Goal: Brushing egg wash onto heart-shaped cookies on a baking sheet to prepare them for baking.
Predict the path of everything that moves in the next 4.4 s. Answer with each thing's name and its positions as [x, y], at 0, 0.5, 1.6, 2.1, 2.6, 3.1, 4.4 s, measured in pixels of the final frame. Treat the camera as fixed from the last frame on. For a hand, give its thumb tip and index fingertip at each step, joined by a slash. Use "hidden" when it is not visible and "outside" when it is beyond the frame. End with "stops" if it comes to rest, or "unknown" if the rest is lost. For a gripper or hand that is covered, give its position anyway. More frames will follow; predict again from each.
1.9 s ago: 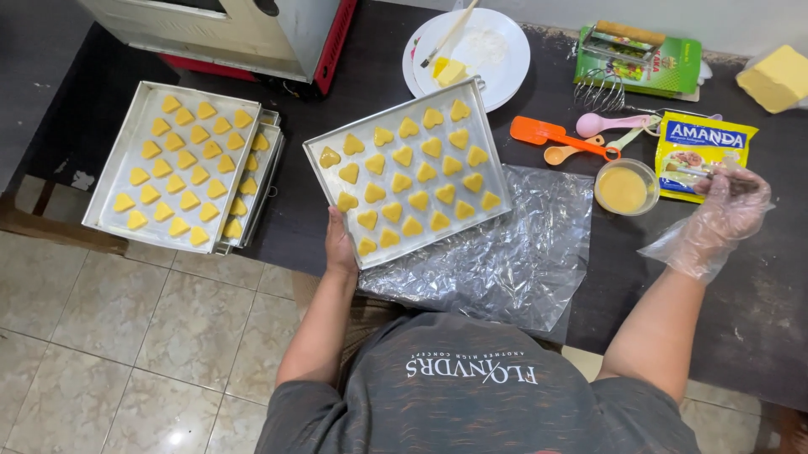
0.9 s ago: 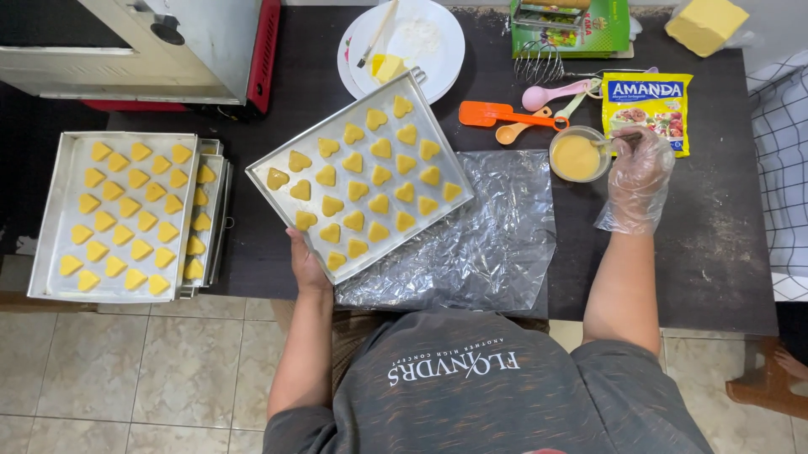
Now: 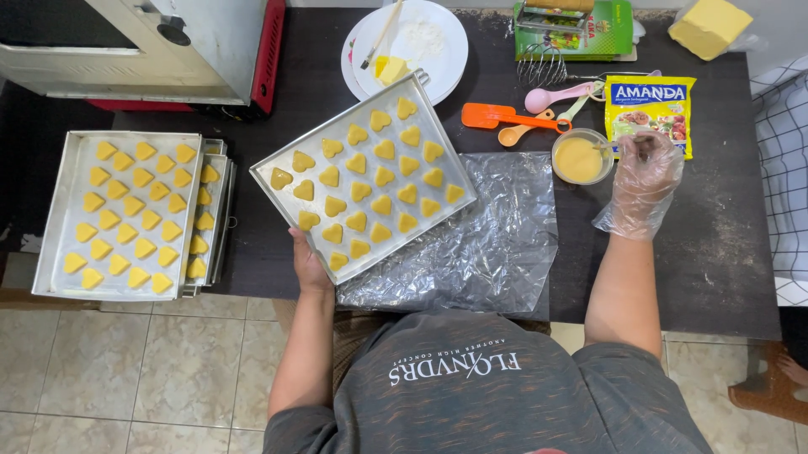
small dark-handled pastry brush with metal ferrule: [621, 144] [628, 144] [637, 84] [467, 70] [422, 109] stops
right hand: [629, 134]/[641, 137] [626, 135]/[639, 140] [653, 87]/[673, 83] [483, 72]/[494, 56] [428, 106]/[439, 94] [422, 109]/[434, 96] [422, 107]/[431, 100]

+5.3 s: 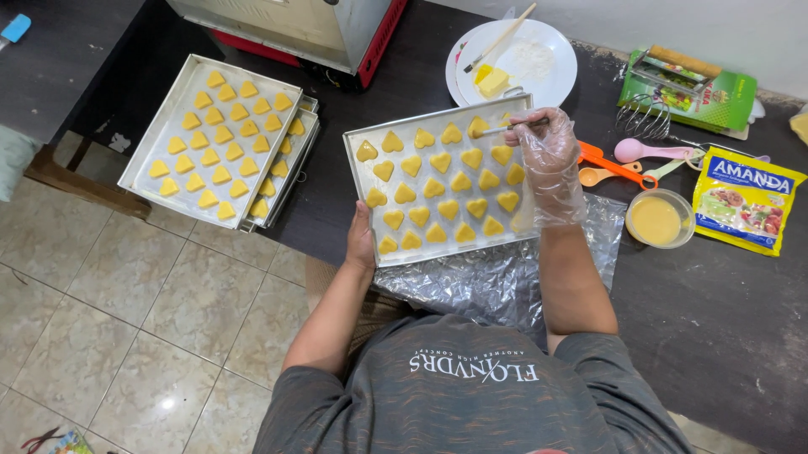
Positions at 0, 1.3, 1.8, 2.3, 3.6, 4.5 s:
small dark-handled pastry brush with metal ferrule: [511, 127] hidden hidden [748, 185] [720, 195] [709, 203]

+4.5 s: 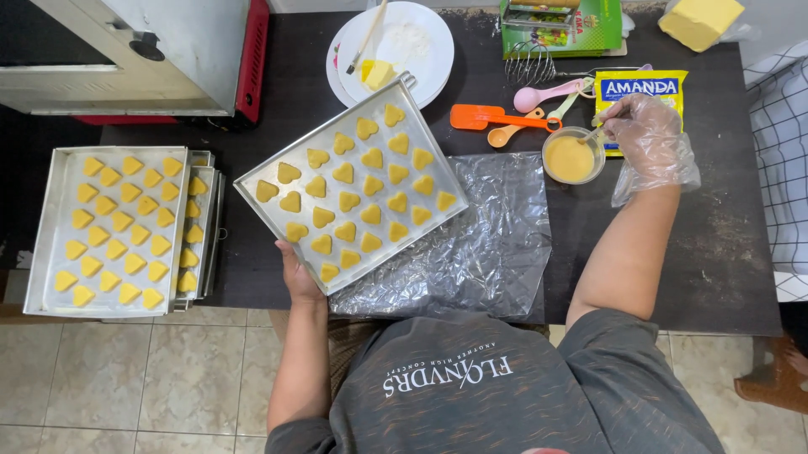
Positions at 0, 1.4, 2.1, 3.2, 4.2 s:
right hand: [616, 125]/[606, 121] [606, 108]/[609, 116] [616, 106]/[619, 109] [625, 118]/[611, 116] [629, 114]/[621, 112]

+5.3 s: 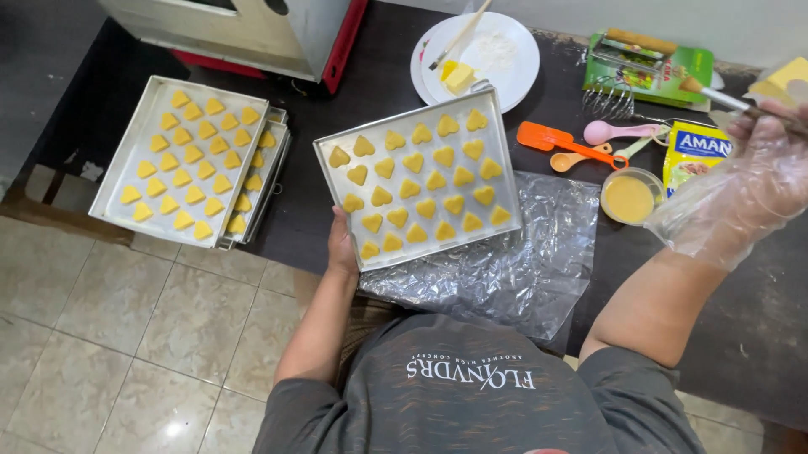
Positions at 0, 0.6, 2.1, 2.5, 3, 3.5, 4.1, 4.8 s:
small dark-handled pastry brush with metal ferrule: [745, 107] [598, 86] [512, 119] [512, 118] [513, 115] [516, 111] [508, 120] [514, 118]
right hand: [772, 111]/[803, 101] [619, 83]/[637, 77] [522, 115]/[531, 104] [520, 114]/[529, 105] [520, 112]/[528, 104] [525, 107]/[532, 102] [513, 117]/[523, 110] [526, 113]/[527, 109]

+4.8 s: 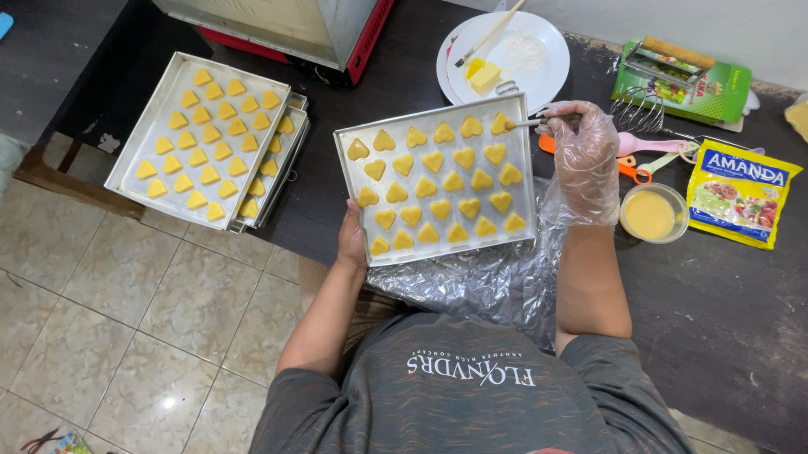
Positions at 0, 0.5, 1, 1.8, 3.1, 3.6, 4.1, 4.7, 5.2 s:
small dark-handled pastry brush with metal ferrule: [542, 121] [542, 120] [550, 118] [541, 123] [543, 124] [746, 101] [776, 164] [730, 200] [712, 207]
right hand: [554, 117]/[556, 113] [551, 115]/[558, 111] [558, 115]/[566, 111] [548, 121]/[559, 113] [551, 122]/[559, 117] [803, 111]/[787, 102] outside [745, 195]/[755, 196] [728, 200]/[733, 194]

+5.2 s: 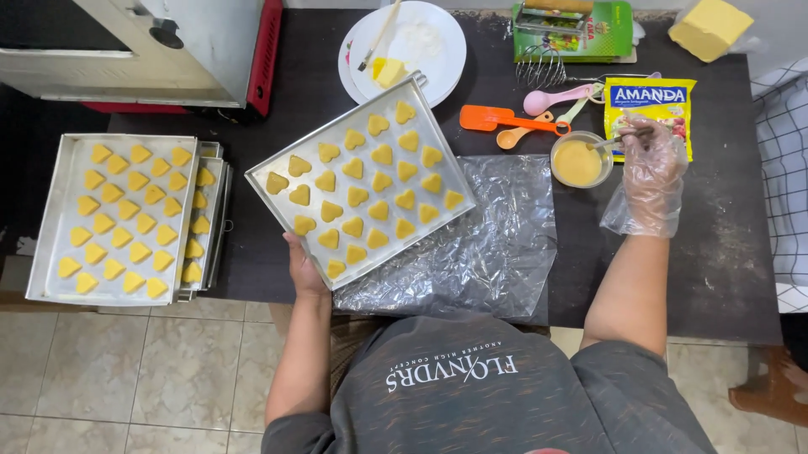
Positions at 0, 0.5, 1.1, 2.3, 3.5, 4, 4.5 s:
small dark-handled pastry brush with metal ferrule: [619, 141] [615, 140] [619, 142] [622, 140] [638, 139] [635, 135] [515, 151]
right hand: [630, 132]/[632, 124] [625, 135]/[626, 126] [627, 133]/[624, 126] [632, 131]/[639, 133] [652, 135]/[661, 119] [651, 131]/[659, 115] unknown

